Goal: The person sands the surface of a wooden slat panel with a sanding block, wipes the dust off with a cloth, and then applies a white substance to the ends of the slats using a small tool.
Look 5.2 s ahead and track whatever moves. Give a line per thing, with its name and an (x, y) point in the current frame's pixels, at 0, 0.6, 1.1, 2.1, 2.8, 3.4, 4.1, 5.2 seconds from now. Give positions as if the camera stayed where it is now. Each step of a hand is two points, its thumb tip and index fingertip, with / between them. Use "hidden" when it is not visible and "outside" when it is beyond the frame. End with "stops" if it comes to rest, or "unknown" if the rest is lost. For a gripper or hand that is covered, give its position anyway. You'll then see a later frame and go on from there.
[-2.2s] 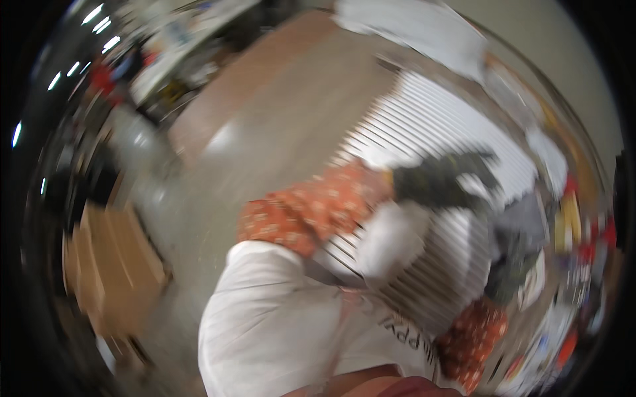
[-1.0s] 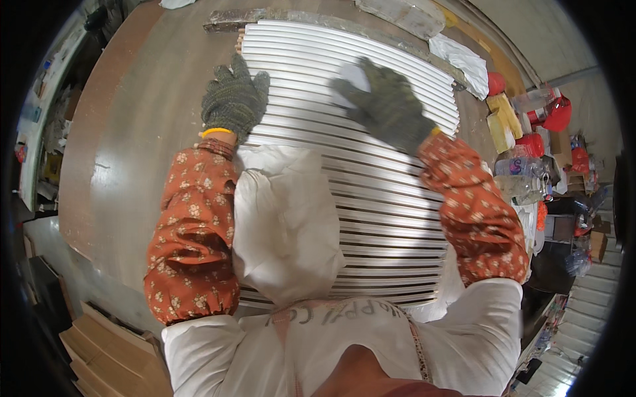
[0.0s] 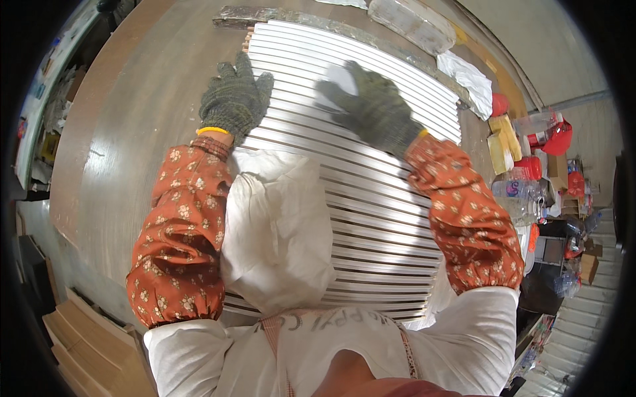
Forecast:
gray sanding block: (340, 82) (331, 66) (322, 61) (287, 35) (397, 81) (262, 33) (286, 48) (273, 32)
left hand: (266, 76)/(239, 55) (263, 74)/(236, 55) (254, 77)/(232, 59) stops
right hand: (342, 114)/(331, 85) (336, 95)/(326, 68) (321, 91)/(309, 65) (285, 66)/(274, 41) (381, 102)/(374, 77) (256, 58)/(254, 36) (285, 72)/(275, 46) (270, 57)/(267, 34)

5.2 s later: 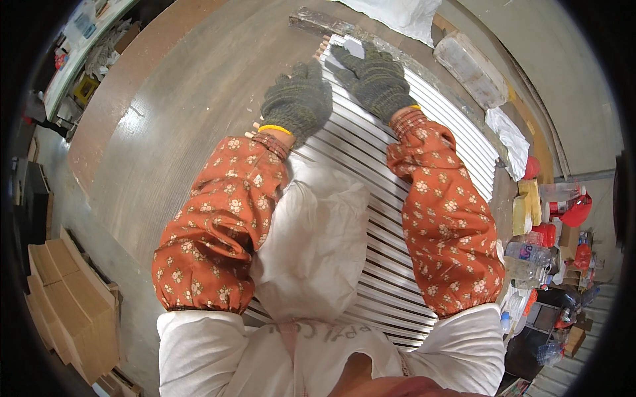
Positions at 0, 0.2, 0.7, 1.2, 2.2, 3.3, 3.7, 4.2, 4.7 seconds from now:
gray sanding block: (350, 51) (369, 67) (363, 59) (453, 128) (498, 238) stops
white wiping cloth: (311, 238) (311, 238) (311, 238) (311, 238) (403, 183) (211, 124) stops
left hand: (322, 87)/(309, 65) (324, 86)/(311, 66) (324, 84)/(312, 57) (318, 85)/(309, 65) (400, 171)/(424, 153) (172, 144)/(169, 101) (182, 221)/(174, 183) (236, 286)/(251, 279) (336, 362)/(352, 358)
right hand: (340, 73)/(340, 50) (355, 83)/(357, 59) (347, 79)/(348, 54) (423, 129)/(433, 110) (447, 145)/(461, 133) (456, 303)/(468, 293) (415, 338)/(433, 335) (414, 335)/(431, 332) (406, 353)/(430, 351)

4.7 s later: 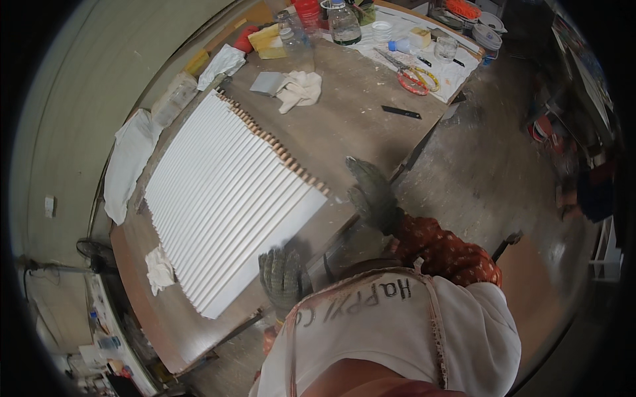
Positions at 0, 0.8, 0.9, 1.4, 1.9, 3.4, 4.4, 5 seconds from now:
small blue-and-white filler cup: (400, 46) (400, 46) (400, 46) (400, 46) (400, 46) hidden (406, 53) (380, 131)
small putty blade: (422, 61) (422, 61) (422, 61) (422, 61) (422, 61) hidden hidden (389, 118)
left hand: (301, 268)/(292, 254) (408, 180)/(404, 157) (413, 162)/(412, 139) (424, 118)/(421, 99) (442, 123)/(432, 109) (403, 61)/(402, 46) (409, 67)/(388, 44) (387, 139)/(355, 121)
right hand: (353, 191)/(354, 163) (450, 145)/(444, 130) (455, 134)/(448, 121) unknown

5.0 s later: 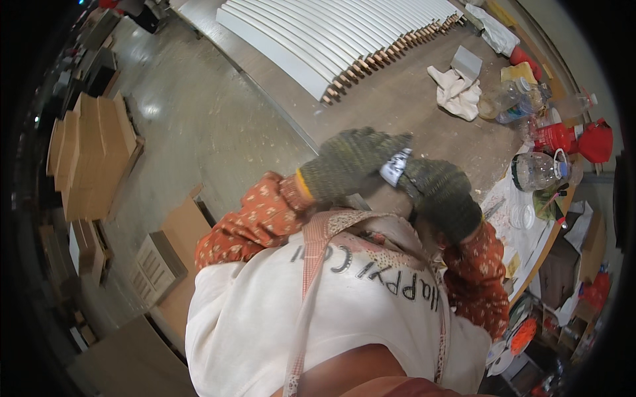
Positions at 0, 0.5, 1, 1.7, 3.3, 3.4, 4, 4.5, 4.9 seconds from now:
small blue-and-white filler cup: (395, 167) (308, 111) (298, 90) (301, 101) (295, 95) stops
small putty blade: (410, 182) (325, 116) (360, 98) (344, 111) (365, 93) (365, 90) (352, 95) (369, 85) (375, 86)
left hand: (386, 176)/(408, 137) (312, 131)/(315, 88) (309, 106)/(306, 73) (313, 120)/(309, 87) (307, 111)/(295, 81) stops
right hand: (409, 181)/(403, 172) (342, 135)/(335, 119) (376, 116)/(375, 107) (369, 123)/(362, 112) (373, 109)/(370, 107) (375, 105)/(372, 103) (364, 107)/(361, 107) (384, 104)/(376, 93) (386, 107)/(382, 97)

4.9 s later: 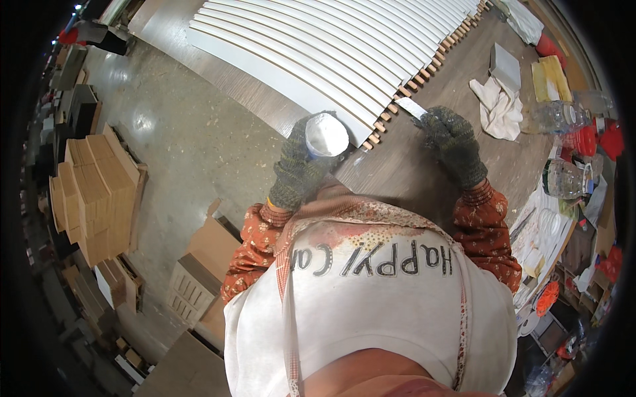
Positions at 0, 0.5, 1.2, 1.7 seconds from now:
small blue-and-white filler cup: (326, 136) (344, 135) (326, 135) (320, 138)
small putty blade: (411, 108) (419, 106) (423, 101) (419, 97)
left hand: (342, 155)/(321, 117) (361, 155)/(342, 117) (343, 155)/(324, 115) (336, 155)/(317, 120)
right hand: (424, 132)/(420, 120) (433, 115)/(424, 120) (438, 120)/(434, 112) (424, 112)/(425, 105)

